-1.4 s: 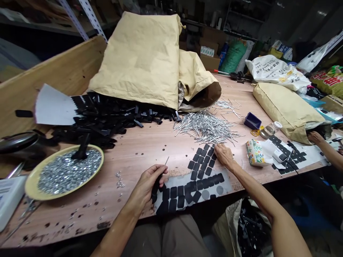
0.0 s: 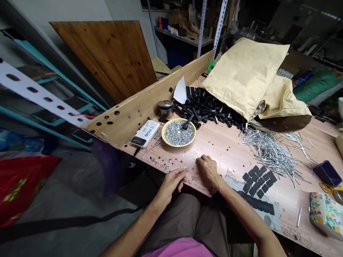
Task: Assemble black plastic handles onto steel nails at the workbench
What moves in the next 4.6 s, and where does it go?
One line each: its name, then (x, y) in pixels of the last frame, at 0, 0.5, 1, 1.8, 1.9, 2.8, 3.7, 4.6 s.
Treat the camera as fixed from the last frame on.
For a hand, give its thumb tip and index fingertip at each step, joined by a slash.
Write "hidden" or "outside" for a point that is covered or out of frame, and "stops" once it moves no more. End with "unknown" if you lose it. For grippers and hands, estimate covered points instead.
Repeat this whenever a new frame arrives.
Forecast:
steel nail with black plastic handle: (182, 178) (182, 170) (181, 169) (203, 174) (204, 174) (215, 182) (218, 182) (223, 185)
left hand: (189, 171)/(190, 170) (188, 167)/(189, 163) (188, 167)/(187, 163) (205, 176)/(206, 173) (206, 176)/(207, 173) (217, 185)/(218, 181) (214, 185)/(219, 182) (230, 183)/(228, 179)
right hand: (199, 163)/(197, 163) (196, 161)/(195, 161) (195, 162)/(193, 163) (206, 172)/(204, 172) (208, 173)/(206, 173) (220, 183)/(216, 180) (224, 185)/(219, 184) (236, 182)/(224, 185)

